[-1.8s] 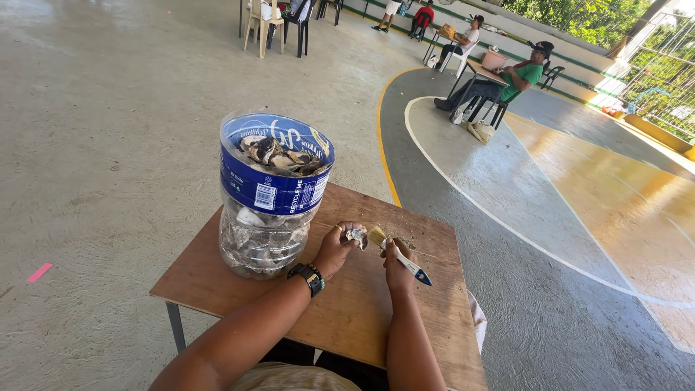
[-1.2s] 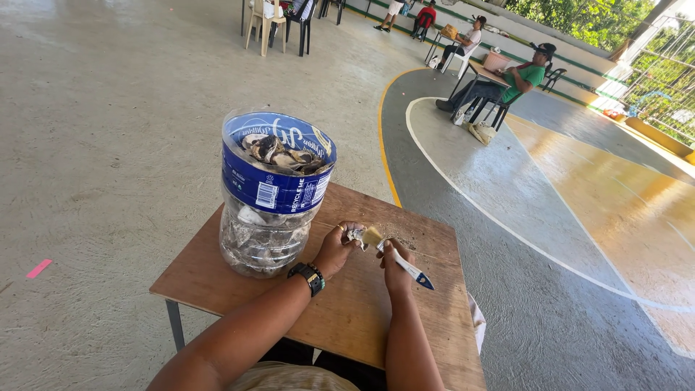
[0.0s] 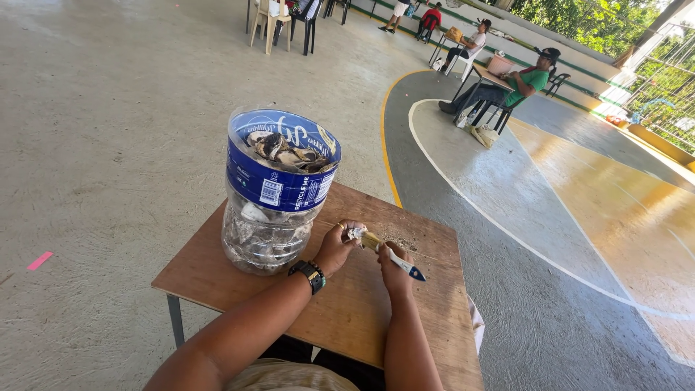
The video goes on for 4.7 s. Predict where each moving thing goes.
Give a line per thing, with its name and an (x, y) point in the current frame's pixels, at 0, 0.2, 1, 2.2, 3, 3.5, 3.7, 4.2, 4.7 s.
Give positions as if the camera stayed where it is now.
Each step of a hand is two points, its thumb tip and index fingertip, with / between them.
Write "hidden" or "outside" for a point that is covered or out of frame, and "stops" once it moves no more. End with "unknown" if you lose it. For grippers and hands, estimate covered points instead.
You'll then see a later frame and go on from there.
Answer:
oyster shell: (354, 234) (353, 238) (360, 244) stops
paintbrush with white and blue handle: (392, 256) (407, 256) (394, 257) stops
left hand: (360, 239)/(362, 227) (359, 236)/(355, 232) (356, 231)/(355, 240) stops
right hand: (384, 243)/(380, 246) (400, 238)/(392, 244) (385, 241)/(380, 250) (390, 236)/(387, 244) (385, 240)/(377, 249) stops

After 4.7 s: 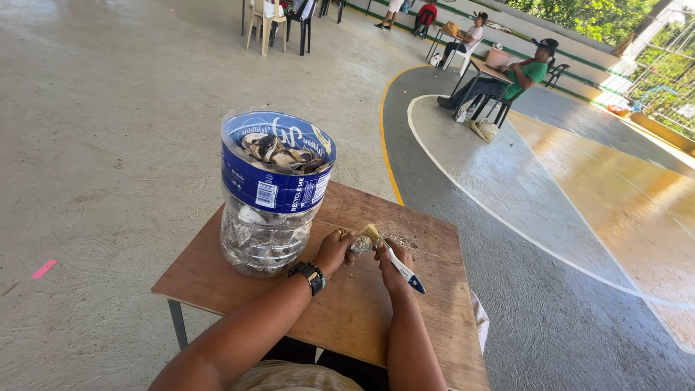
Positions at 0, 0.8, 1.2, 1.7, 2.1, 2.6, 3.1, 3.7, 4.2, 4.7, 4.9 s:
paintbrush with white and blue handle: (393, 257) (391, 261) (400, 254) (397, 254) (388, 262) (401, 259) (409, 257) (395, 256) (385, 263) stops
right hand: (379, 240)/(376, 251) (375, 245)/(369, 256) (392, 237)/(386, 248) (389, 239)/(386, 247) (372, 245)/(369, 254) (390, 241)/(381, 249) (402, 237)/(391, 244) (385, 240)/(384, 251) (369, 247)/(370, 251) (380, 242)/(375, 252) (376, 242)/(373, 254)

